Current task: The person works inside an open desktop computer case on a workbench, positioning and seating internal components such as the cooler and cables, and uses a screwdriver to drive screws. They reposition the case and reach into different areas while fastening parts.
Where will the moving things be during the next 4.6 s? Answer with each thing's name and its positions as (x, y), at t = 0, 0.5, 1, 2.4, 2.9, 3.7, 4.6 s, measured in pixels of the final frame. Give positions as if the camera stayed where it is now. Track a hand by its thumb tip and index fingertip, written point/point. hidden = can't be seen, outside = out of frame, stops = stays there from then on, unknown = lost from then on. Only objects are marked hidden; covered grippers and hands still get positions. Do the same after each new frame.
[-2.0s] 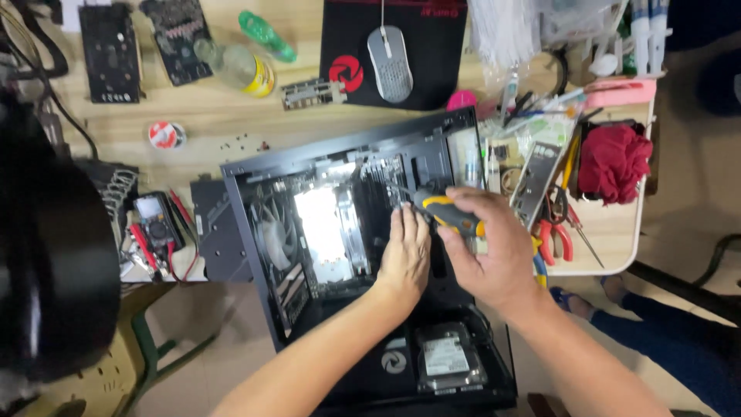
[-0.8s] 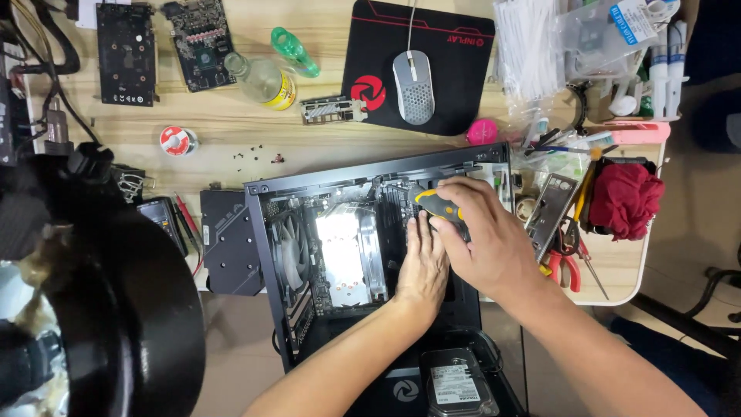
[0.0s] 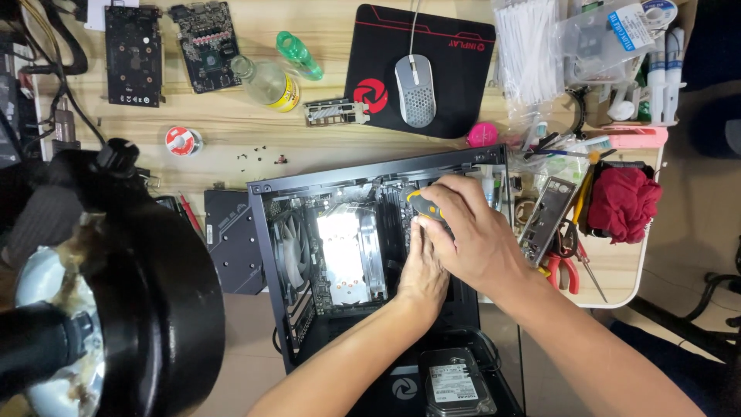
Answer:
left hand: (446, 274)/(446, 242) (446, 272)/(446, 239) (440, 273)/(443, 247) (441, 276)/(440, 252) stops
right hand: (425, 218)/(425, 192) (425, 219)/(423, 190) (397, 213)/(390, 197) (372, 221)/(368, 191) (368, 214)/(361, 182) (371, 212)/(368, 181) (373, 206)/(375, 181)

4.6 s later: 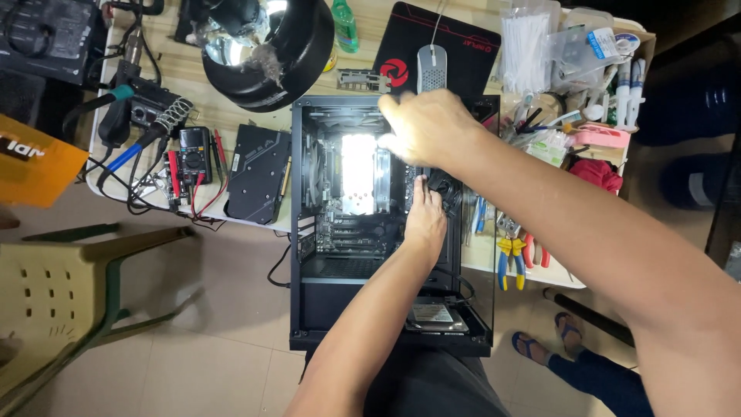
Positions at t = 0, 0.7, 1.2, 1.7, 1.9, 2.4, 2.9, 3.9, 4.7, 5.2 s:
black and yellow screwdriver: hidden (391, 129) (431, 135) (530, 392) (472, 411) (395, 398) (414, 389) (401, 336) (410, 305) (406, 299)
small screw: hidden hidden hidden hidden hidden hidden hidden hidden (313, 274) (299, 282)
left hand: (434, 224)/(433, 207) (442, 251)/(439, 233) (252, 176)/(261, 181) (286, 111)/(285, 109) (288, 111)/(286, 108) (290, 103)/(288, 107) (284, 97)/(286, 104) (259, 174)/(262, 169) (311, 278)/(311, 272) (299, 287)/(296, 280)
right hand: (391, 135)/(396, 114) (381, 141)/(397, 118) (431, 142)/(440, 127) (585, 414)/outside outside outside outside/(453, 413) (430, 381)/(441, 350) (457, 331)/(455, 300) (449, 312)/(449, 289)

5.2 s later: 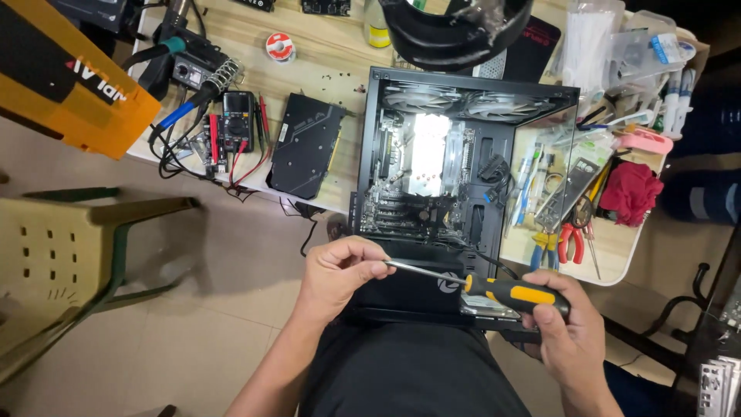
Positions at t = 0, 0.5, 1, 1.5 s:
black and yellow screwdriver: (486, 287) (492, 241) (434, 120) (404, 105)
left hand: (387, 267)/(384, 260) (375, 250)/(364, 196) (352, 220)/(343, 191) (360, 183)/(351, 157)
right hand: (540, 302)/(530, 280) (537, 263)/(535, 234) (444, 130)/(449, 116) (412, 114)/(412, 92)

